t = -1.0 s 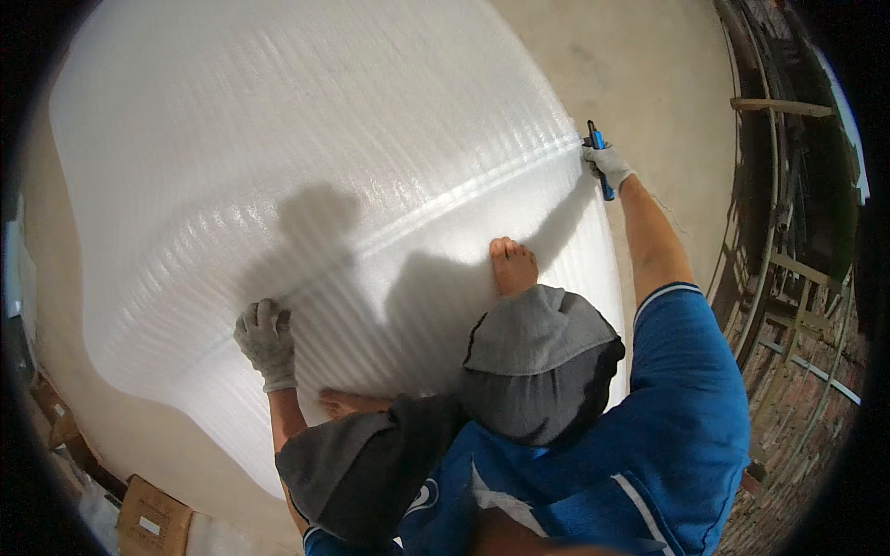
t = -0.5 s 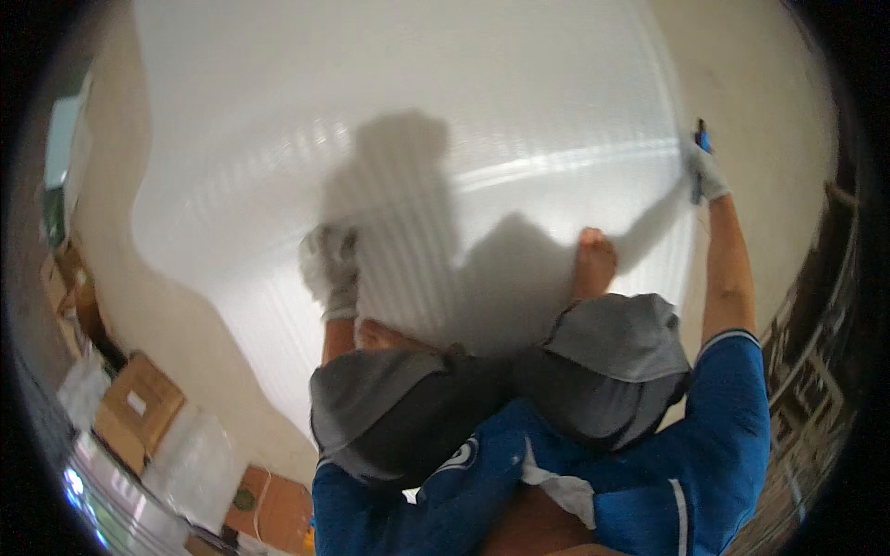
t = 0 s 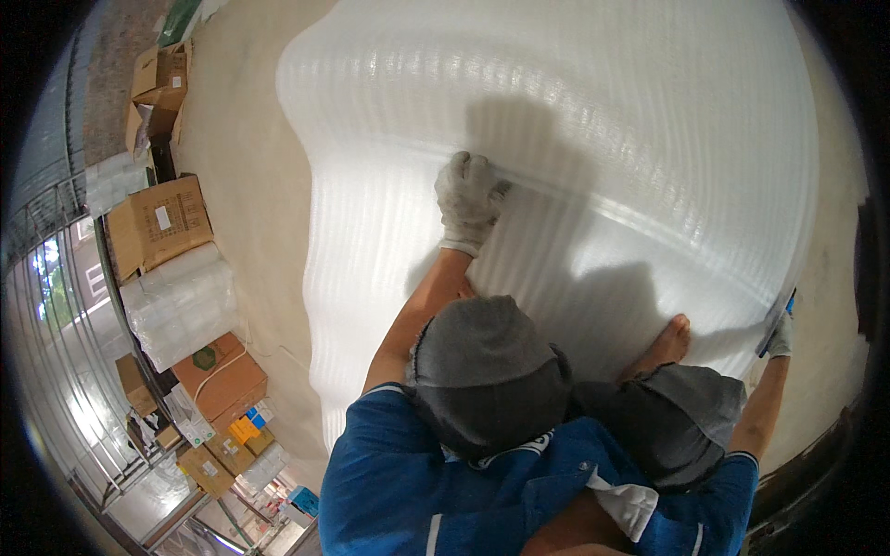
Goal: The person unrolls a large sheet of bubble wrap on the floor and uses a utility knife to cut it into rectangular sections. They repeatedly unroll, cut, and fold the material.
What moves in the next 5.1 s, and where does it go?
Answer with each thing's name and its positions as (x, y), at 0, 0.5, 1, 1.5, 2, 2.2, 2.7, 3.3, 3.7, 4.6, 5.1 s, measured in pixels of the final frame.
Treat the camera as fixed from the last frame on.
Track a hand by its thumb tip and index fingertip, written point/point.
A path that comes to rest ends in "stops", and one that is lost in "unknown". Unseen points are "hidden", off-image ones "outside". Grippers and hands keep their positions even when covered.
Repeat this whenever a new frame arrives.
blue utility knife: (779, 320) (780, 321) (797, 312) (619, 217) (594, 178) (561, 169) (351, 138) (346, 142) (330, 137) (353, 140) (318, 134)
large white foam wrap sheet: (556, 202) (570, 195) (588, 191) (543, 170) (543, 170) (543, 170) (535, 176) (532, 170) (527, 172) (533, 175) (523, 172)
left hand: (506, 187)/(488, 164) (474, 168)/(469, 156) (459, 157)/(451, 144) (500, 174)/(488, 157) (410, 132)/(395, 117) (347, 109)/(326, 105) (336, 116)/(337, 110) (332, 111)/(335, 106) (328, 107)/(327, 103) (325, 105)/(324, 107) (324, 103)/(323, 94)
right hand: (780, 301)/(776, 304) (785, 293)/(775, 295) (784, 304)/(787, 311) (606, 226)/(605, 193) (584, 200)/(579, 164) (551, 191)/(550, 156) (353, 145)/(352, 129) (344, 149)/(354, 133) (338, 147)/(338, 127) (368, 147)/(363, 131) (336, 142)/(325, 123)

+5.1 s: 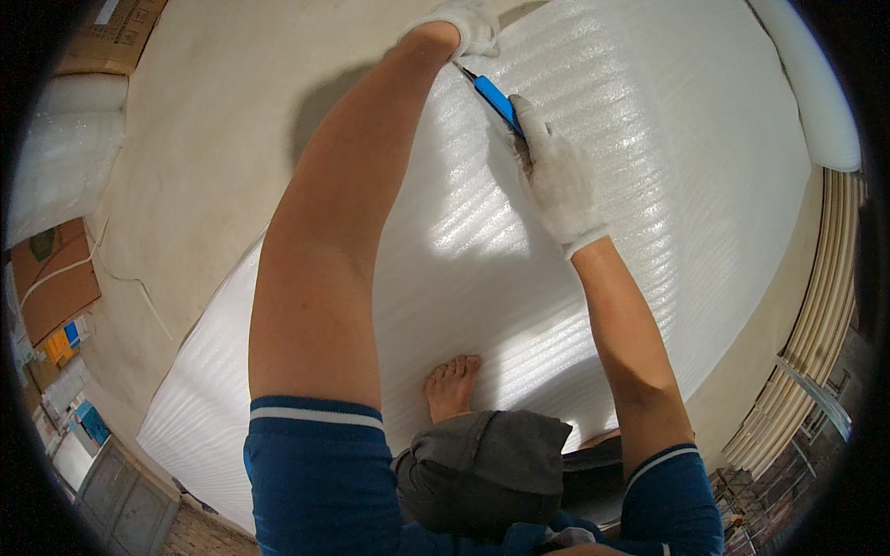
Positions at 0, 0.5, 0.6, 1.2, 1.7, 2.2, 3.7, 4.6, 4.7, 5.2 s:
blue utility knife: (498, 103) (521, 132) (497, 105) (496, 109) (494, 108) (520, 149) (539, 178) (577, 257) (592, 275) (600, 241)
large white foam wrap sheet: (521, 243) (525, 247) (518, 247) (519, 248) (521, 251) (527, 252) (535, 255) (559, 304) (561, 303) (553, 301)
left hand: (483, 52)/(485, 39) (486, 49)/(479, 41) (485, 49)/(479, 38) (484, 49)/(478, 46) (480, 46)/(475, 42) (493, 81)/(467, 63) (496, 128)/(501, 99) (455, 126)/(483, 107) (453, 122)/(479, 101) (548, 252)/(555, 241)
right hand: (516, 141)/(521, 105) (530, 165)/(536, 126) (518, 148)/(521, 113) (512, 143)/(518, 113) (511, 145)/(516, 113) (531, 177)/(537, 142) (553, 202)/(551, 167) (587, 284)/(585, 254) (600, 294)/(602, 263) (602, 269)/(615, 231)

